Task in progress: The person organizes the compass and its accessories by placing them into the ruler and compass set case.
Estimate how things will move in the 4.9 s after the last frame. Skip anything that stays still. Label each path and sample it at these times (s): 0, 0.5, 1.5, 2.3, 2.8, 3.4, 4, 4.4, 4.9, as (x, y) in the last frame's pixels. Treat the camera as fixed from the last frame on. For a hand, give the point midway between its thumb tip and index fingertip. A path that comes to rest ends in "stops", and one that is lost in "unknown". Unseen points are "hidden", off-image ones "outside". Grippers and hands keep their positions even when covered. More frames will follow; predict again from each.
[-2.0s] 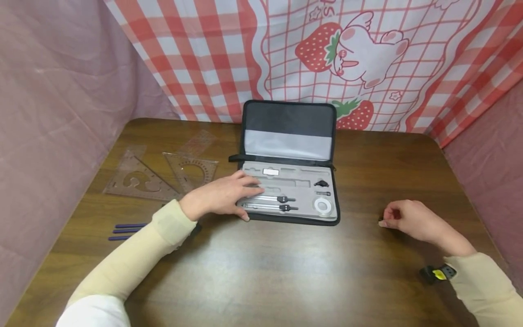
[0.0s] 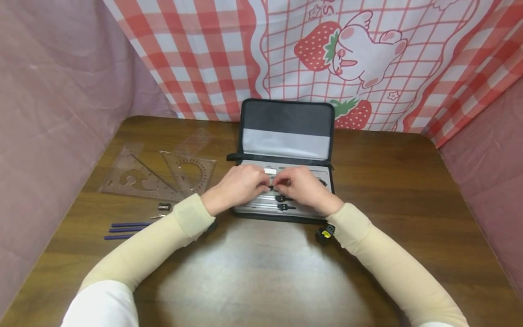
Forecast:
dark blue pencil: (132, 224) (132, 224) (132, 224) (132, 224) (132, 224) (132, 224) (132, 224) (160, 223) (162, 213)
left hand: (274, 188) (277, 186) (275, 185) (274, 184) (273, 184) (237, 182) (176, 221) (164, 232) (164, 226)
right hand: (278, 186) (278, 188) (282, 187) (281, 185) (281, 185) (282, 186) (281, 186) (281, 187) (303, 180)

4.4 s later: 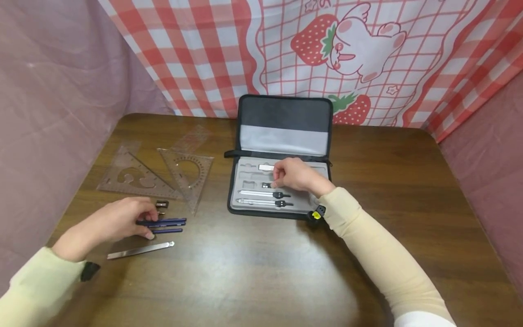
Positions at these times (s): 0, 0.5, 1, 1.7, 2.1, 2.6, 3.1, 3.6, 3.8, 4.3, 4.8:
dark blue pencil: (157, 221) (159, 211) (156, 214) (162, 222) (158, 224) (177, 198) (250, 171) (271, 167) (278, 167) (273, 172) (272, 175)
left hand: (162, 230) (162, 224) (161, 218) (161, 225) (159, 228) (181, 204) (252, 175) (268, 171) (255, 172) (248, 172) (249, 172)
right hand: (279, 184) (301, 177) (318, 181) (318, 183) (317, 182) (317, 183) (298, 175) (305, 165) (313, 166) (304, 172) (304, 178)

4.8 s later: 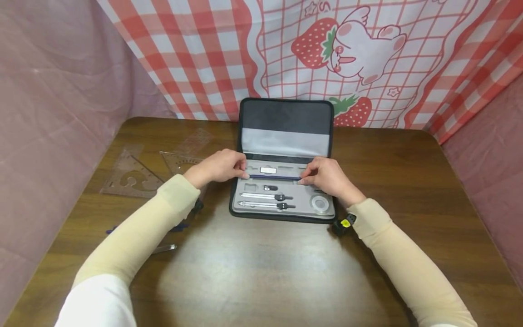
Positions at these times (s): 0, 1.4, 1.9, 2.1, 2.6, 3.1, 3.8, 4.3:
dark blue pencil: hidden (167, 224) (165, 231) (164, 220) (246, 181) (281, 182) (289, 182) (288, 182)
left hand: (250, 174) (165, 228) (163, 231) (169, 221) (241, 181) (277, 180) (285, 179) (285, 180)
right hand: (305, 180) (305, 178) (306, 178) (305, 178) (306, 178) (312, 172) (310, 174) (307, 180)

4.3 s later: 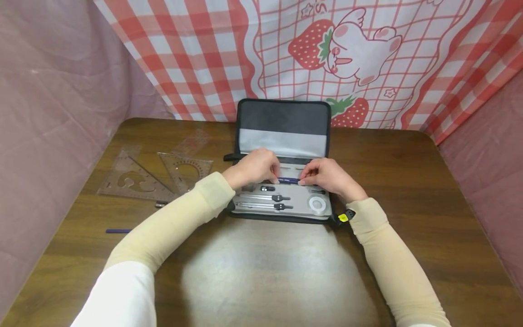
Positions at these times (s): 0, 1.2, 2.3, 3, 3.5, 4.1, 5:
dark blue pencil: (284, 182) (273, 181) stops
dark blue pencil: (119, 231) (119, 231) (162, 231) (184, 204) (281, 184) (295, 185) (272, 185)
left hand: (283, 180) (254, 175) (168, 232) (203, 202) (282, 183) (294, 185) (249, 181)

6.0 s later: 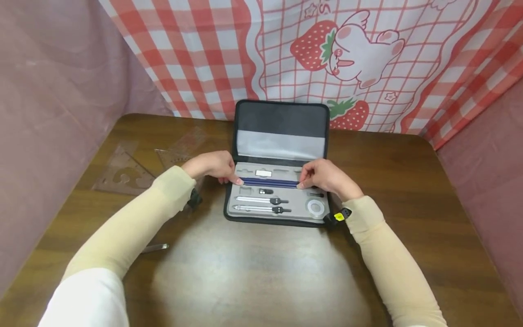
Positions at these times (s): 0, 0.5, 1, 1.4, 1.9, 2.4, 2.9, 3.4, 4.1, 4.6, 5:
long silver metal compass extension tool: (155, 248) (155, 248) (144, 250) (166, 241) (206, 205) (254, 160) (282, 161) (279, 152) (291, 152) (296, 161) (299, 159)
left hand: (241, 182) (208, 193) (160, 249) (162, 245) (199, 212) (257, 154) (282, 151) (278, 143) (294, 162) (295, 171) (288, 170)
right hand: (305, 185) (306, 185) (305, 184) (306, 184) (305, 185) (306, 185) (305, 183) (294, 172) (288, 169) (308, 149) (319, 145)

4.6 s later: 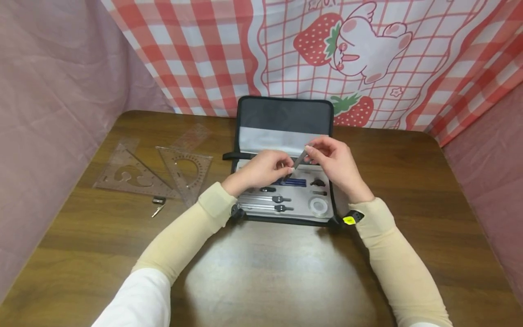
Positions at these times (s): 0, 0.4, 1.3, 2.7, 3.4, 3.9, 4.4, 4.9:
long silver metal compass extension tool: (300, 160) (303, 158) (301, 169) stops
left hand: (298, 169) (290, 168) (287, 178) (286, 178) unknown
right hand: (311, 147) (323, 143) (321, 170) (327, 170) stops

